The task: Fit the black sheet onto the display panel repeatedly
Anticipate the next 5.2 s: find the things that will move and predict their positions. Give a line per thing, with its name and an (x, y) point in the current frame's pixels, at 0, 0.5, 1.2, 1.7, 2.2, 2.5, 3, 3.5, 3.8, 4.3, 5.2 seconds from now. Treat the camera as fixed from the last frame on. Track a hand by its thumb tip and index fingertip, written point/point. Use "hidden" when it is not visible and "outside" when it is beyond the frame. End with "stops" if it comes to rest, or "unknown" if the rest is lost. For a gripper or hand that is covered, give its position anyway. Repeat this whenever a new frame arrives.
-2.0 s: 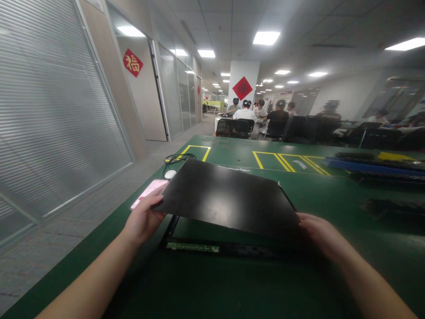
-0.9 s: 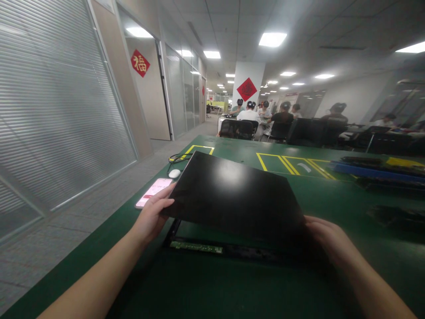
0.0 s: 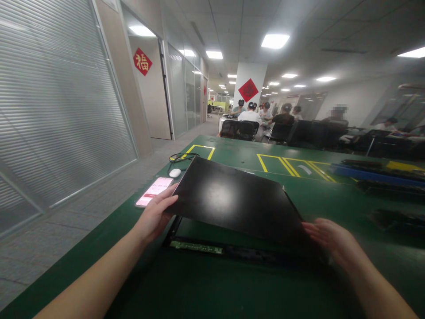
black rectangular sheet: (236, 198) (237, 199) (238, 202) (237, 203) (237, 203) (238, 204) (239, 205) stops
left hand: (181, 195)/(186, 183) (185, 199)/(188, 185) (187, 200)/(189, 186) (187, 201)/(190, 189) (187, 201)/(190, 189) (188, 201)/(191, 190) (190, 203)/(193, 191) (189, 205)/(191, 193) (190, 207)/(190, 194) stops
right hand: (312, 223)/(315, 221) (314, 223)/(316, 222) (313, 224)/(316, 223) (313, 225)/(316, 222) (312, 225)/(316, 223) (314, 225)/(317, 223) (314, 226)/(317, 224) (312, 226)/(313, 225) (308, 228)/(309, 227) (306, 229)/(306, 228) (304, 232)/(299, 226)

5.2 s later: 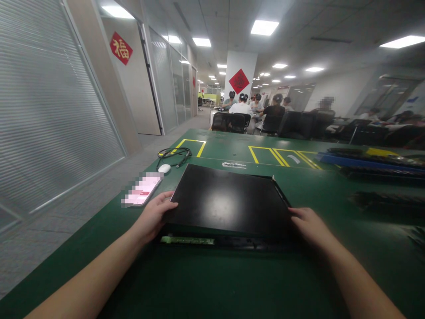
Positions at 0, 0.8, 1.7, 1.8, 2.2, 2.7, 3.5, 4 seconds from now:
left hand: (180, 204)/(180, 192) (179, 206)/(178, 190) (181, 204)/(181, 189) (182, 204)/(181, 188) (181, 206)/(179, 195) (181, 209)/(181, 199) (181, 210)/(180, 194) (177, 232)/(188, 212)
right hand: (292, 218)/(287, 213) (297, 222)/(286, 212) stops

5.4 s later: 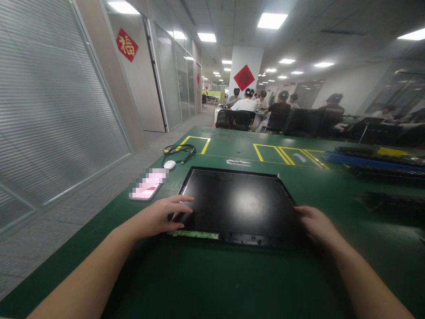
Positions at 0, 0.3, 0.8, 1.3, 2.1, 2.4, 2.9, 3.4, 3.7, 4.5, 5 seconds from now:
left hand: (180, 224)/(191, 216) (182, 224)/(193, 212) (180, 202)/(183, 199) (178, 201)/(186, 199) (188, 221)/(191, 201) (184, 225)/(192, 203) (183, 223)/(195, 212) (183, 223)/(189, 221) (186, 221)/(189, 213) (176, 205)/(185, 200) (176, 207)/(186, 200)

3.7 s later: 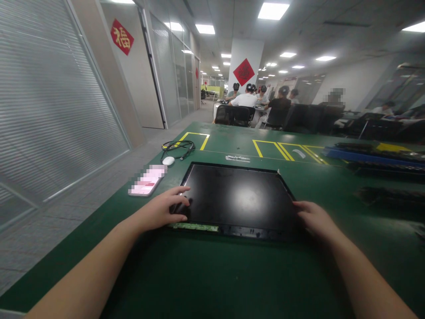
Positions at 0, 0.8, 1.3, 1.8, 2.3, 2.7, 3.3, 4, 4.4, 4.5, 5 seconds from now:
left hand: (186, 216)/(188, 208) (176, 201)/(184, 196) (176, 202)/(185, 196) (186, 210)/(186, 195) (182, 218)/(191, 200) (182, 216)/(192, 203) (180, 200)/(181, 195) (178, 190)/(182, 180) (178, 191)/(181, 181) (179, 191)/(177, 180) (187, 196)/(186, 185)

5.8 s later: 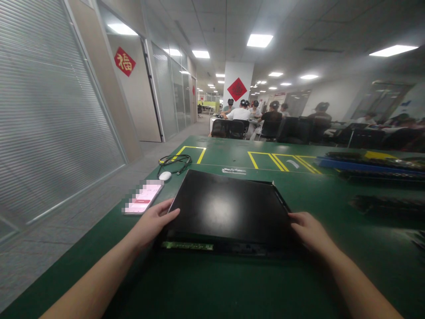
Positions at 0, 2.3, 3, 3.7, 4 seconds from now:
black rectangular sheet: (230, 206) (323, 199) (320, 198) (314, 198) (310, 196)
left hand: (184, 209)/(183, 201) (162, 220)/(177, 207) (164, 221)/(178, 208) stops
right hand: (294, 223)/(287, 216) (345, 216)/(352, 212) (335, 217)/(347, 215) (326, 219)/(333, 215) (324, 218)/(329, 213)

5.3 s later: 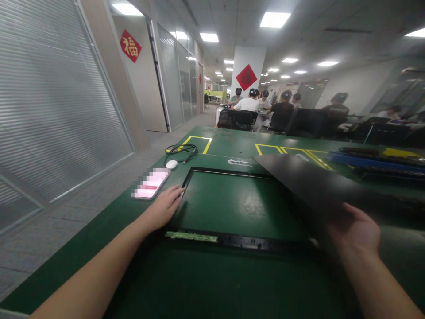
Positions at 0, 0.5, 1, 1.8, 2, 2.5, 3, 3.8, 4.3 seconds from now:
black rectangular sheet: hidden hidden (241, 196) (225, 191) (227, 192) (232, 193) (232, 195) stops
left hand: (182, 197)/(185, 190) (168, 178)/(186, 180) (168, 185)/(176, 175) (170, 186)/(179, 171) (174, 187)/(182, 172) (181, 191)/(187, 175) (183, 192)/(188, 178) (185, 194)/(190, 179) (185, 194)/(190, 181)

